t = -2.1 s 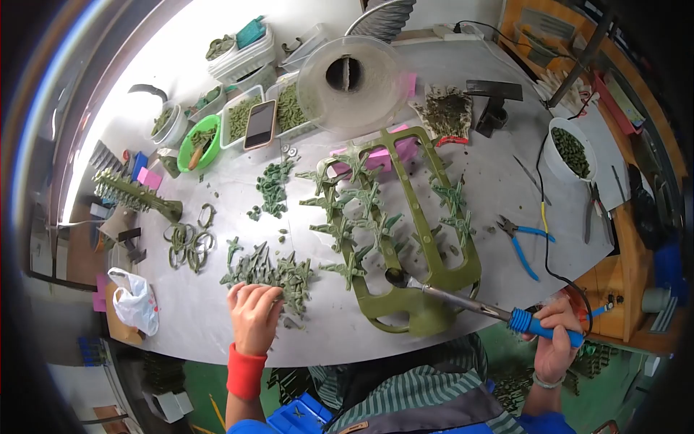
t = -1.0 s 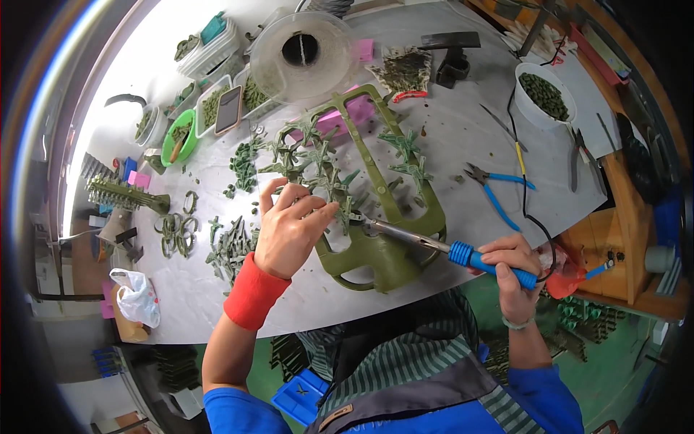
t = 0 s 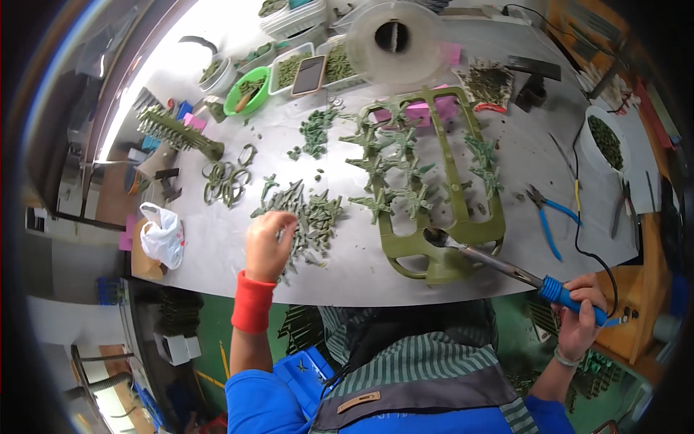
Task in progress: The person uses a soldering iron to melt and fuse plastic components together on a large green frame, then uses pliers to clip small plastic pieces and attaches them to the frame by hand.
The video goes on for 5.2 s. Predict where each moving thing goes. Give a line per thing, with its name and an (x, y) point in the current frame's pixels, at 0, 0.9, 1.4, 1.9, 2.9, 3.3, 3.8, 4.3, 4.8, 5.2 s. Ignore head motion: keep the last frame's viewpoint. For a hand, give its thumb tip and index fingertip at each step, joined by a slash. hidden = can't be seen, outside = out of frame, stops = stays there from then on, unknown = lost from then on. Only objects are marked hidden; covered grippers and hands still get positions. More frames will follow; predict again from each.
blue-handled soldering iron: (520, 276) (561, 270) (556, 119) (531, 111) (562, 123) (581, 147) (574, 130) (538, 113) (530, 112) (542, 110)
green cross-shaped plastic piece: hidden (315, 172) (431, 98) stops
green cross-shaped plastic piece: hidden hidden hidden hidden hidden hidden (358, 137) (437, 126) stops
left hand: (294, 223)/(293, 219) (308, 181)/(305, 170) (413, 102)/(419, 93) (415, 102)/(423, 95) (307, 174)/(310, 166) (313, 207)/(315, 197) (344, 147)/(345, 135) (422, 129)/(431, 118) stops
right hand: (583, 303)/(570, 297) (609, 298)/(598, 288) (594, 141)/(580, 135) (562, 127)/(549, 125) (618, 153)/(605, 146) (637, 181)/(624, 172) (622, 153)/(609, 146) (576, 113)/(562, 111) (563, 106)/(550, 105) (578, 106)/(566, 105)

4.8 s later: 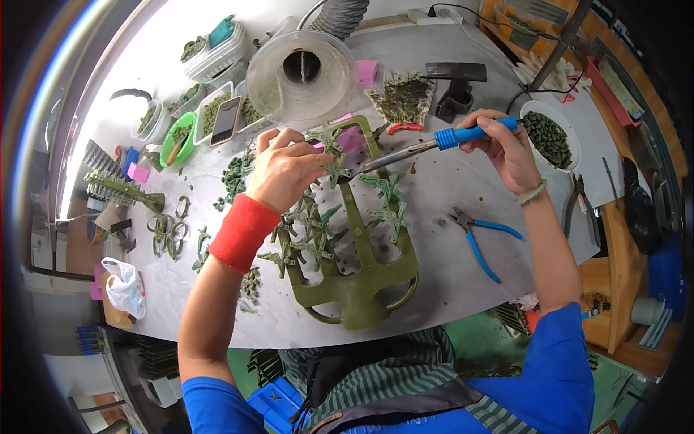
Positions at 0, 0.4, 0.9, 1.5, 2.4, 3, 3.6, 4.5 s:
blue-handled soldering iron: (432, 144) (447, 139) (513, 137) (531, 160) (528, 114) (487, 73) stops
large green plastic frame: (347, 222) (347, 222) (347, 222) (347, 222) (347, 222) (347, 222) (347, 222) (132, 276)
left hand: (321, 174)/(330, 161) (322, 174)/(330, 162) (203, 192)/(198, 186) (195, 245)/(194, 243) (205, 255)/(203, 246) (191, 308)/(186, 304) (227, 299)/(230, 292) (188, 331)/(185, 322)
right hand: (485, 120)/(469, 121) (506, 115)/(490, 117) (579, 144)/(564, 135) (606, 189)/(594, 174) (582, 133)/(569, 125) (524, 70)/(515, 70) (459, 263)/(457, 261) (203, 288)/(198, 272)

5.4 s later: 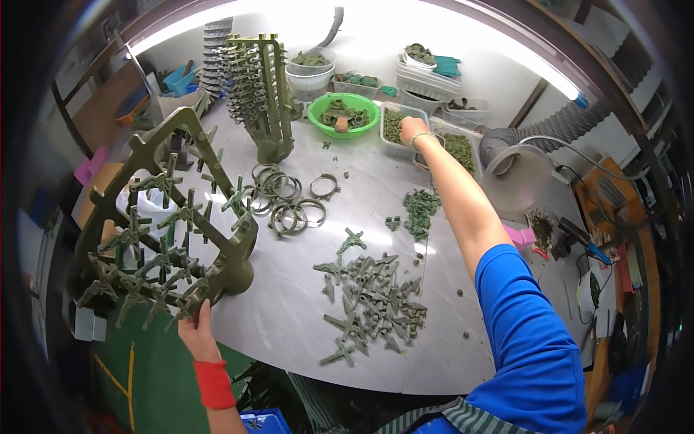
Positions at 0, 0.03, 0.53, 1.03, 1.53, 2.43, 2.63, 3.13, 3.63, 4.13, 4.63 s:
large green plastic frame: (168, 222) (168, 221) (187, 233) stops
large pink block: (513, 237) (513, 237) (513, 237) (513, 237) (513, 237) (513, 237) (513, 237) (513, 237) (513, 237) (486, 230) (477, 245)
small pink block: (527, 237) (527, 237) (527, 237) (527, 237) (527, 237) (527, 237) (527, 237) (527, 237) (527, 237) (511, 236) (500, 234)
left hand: (205, 305)/(195, 295) (205, 306)/(195, 296) (236, 364)/(223, 354) (410, 327)/(414, 311) (486, 317)/(490, 305) (486, 350)/(492, 342) (496, 358)/(502, 351) (461, 371)/(470, 363) (494, 261)/(509, 236) (499, 242)/(498, 223) (499, 234)/(481, 224)
right hand: (402, 133)/(401, 131) (402, 133)/(401, 130) (397, 151)/(397, 148) (631, 299)/(631, 296) (626, 332)/(626, 334) (623, 319)/(627, 318) (617, 306)/(615, 305) (583, 290)/(583, 284) (596, 285)/(596, 282) (551, 249)/(546, 258) (553, 265)/(554, 273)

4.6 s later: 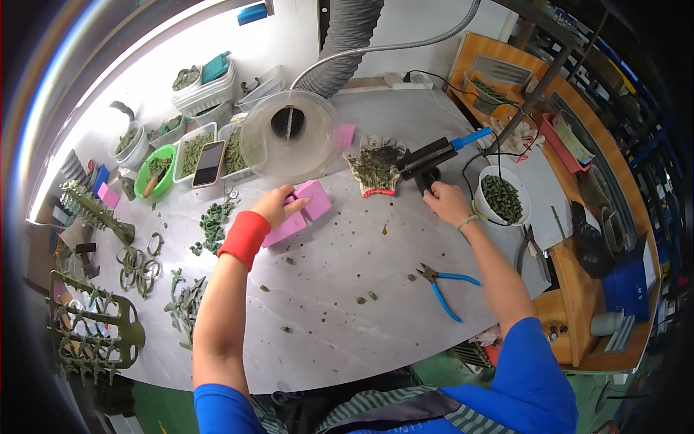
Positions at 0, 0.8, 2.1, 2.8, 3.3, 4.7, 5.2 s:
blue-handled soldering iron: (448, 148) (432, 180) (432, 181) (436, 177) (433, 183) stops
black soldering iron stand: (426, 165) (419, 202) stops
large pink block: (282, 227) (274, 214) stops
left hand: (308, 201)/(294, 198) (383, 179)/(387, 172) (368, 185)/(376, 176) (362, 188)/(368, 183) (358, 193)/(365, 189) (357, 199)/(365, 197) (352, 203)/(359, 200)
right hand: (425, 192)/(435, 200) (450, 178)/(454, 189) (461, 143)/(454, 147) (465, 141)/(460, 143) (459, 147)/(451, 150) (447, 144)/(452, 154) (446, 144)/(452, 157)

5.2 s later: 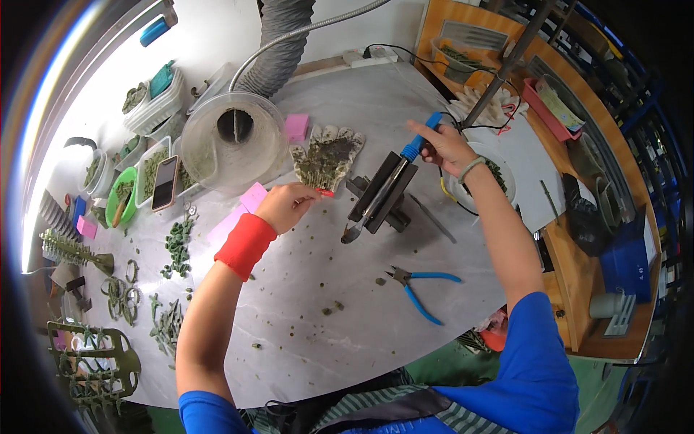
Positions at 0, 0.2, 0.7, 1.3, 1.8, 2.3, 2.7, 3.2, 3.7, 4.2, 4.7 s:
blue-handled soldering iron: (397, 171) (397, 171) (397, 172) (395, 175) (325, 205) (295, 219) stops
black soldering iron stand: (382, 195) (382, 195) (382, 195) (383, 196) (331, 232) (305, 243) stops
teal-green cross-shaped plastic piece: (154, 301) (154, 301) (154, 301) (154, 301) (154, 301) (154, 301) (154, 301) (154, 301) (154, 301) (157, 297) (251, 339)
left hand: (311, 203)/(318, 198) (312, 202)/(319, 198) (316, 200)/(327, 191) (351, 194)/(367, 175) (298, 247)/(301, 227) (269, 258)/(266, 236) (197, 335)/(195, 331) (182, 325)/(178, 322) (148, 305)/(144, 300) (161, 303)/(157, 294) (253, 355)/(257, 346)
right hand: (410, 123)/(419, 138) (414, 124)/(420, 137) (422, 124)/(416, 137) (401, 229)/(403, 217) (360, 245)/(357, 236) (453, 168)/(449, 166) (485, 175)/(482, 169) (469, 229)/(463, 225) (387, 327)/(382, 325) (392, 322)/(387, 316) (369, 344)/(361, 337)

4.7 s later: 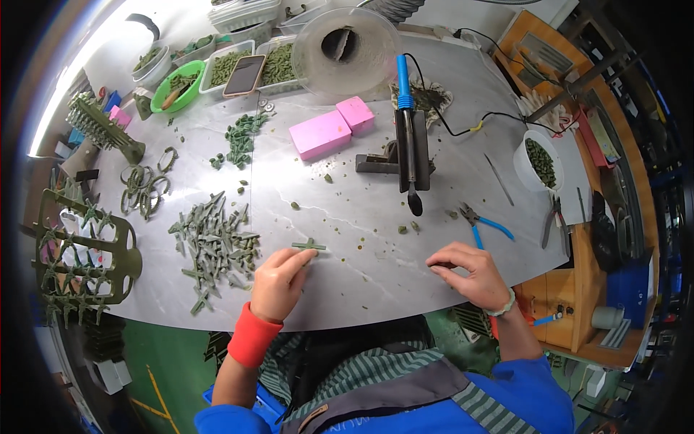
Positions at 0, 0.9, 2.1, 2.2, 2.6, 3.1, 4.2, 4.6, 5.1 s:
teal-green cross-shaped plastic piece: (309, 246) (378, 244) hidden hidden (397, 228) (394, 230) (302, 290) stops
green cross-shaped plastic piece: hidden hidden hidden hidden hidden hidden (194, 271) (224, 252) (378, 245)
small green plastic pellet: (428, 267) (425, 215) (417, 211) (417, 211) (409, 226) (404, 231) (325, 281) (325, 281) hidden
small green plastic pellet: hidden hidden hidden hidden hidden hidden hidden (455, 239) (440, 226)
left hand: (303, 267)/(314, 255) (368, 255)/(364, 246) unknown
right hand: (439, 270)/(434, 261) (436, 223)/(434, 210) (431, 217)/(427, 204) (431, 217)/(427, 204) (420, 228)/(416, 216) (412, 236)/(407, 222) (550, 153)/(551, 147) (462, 242)/(460, 236) (447, 230)/(444, 223)

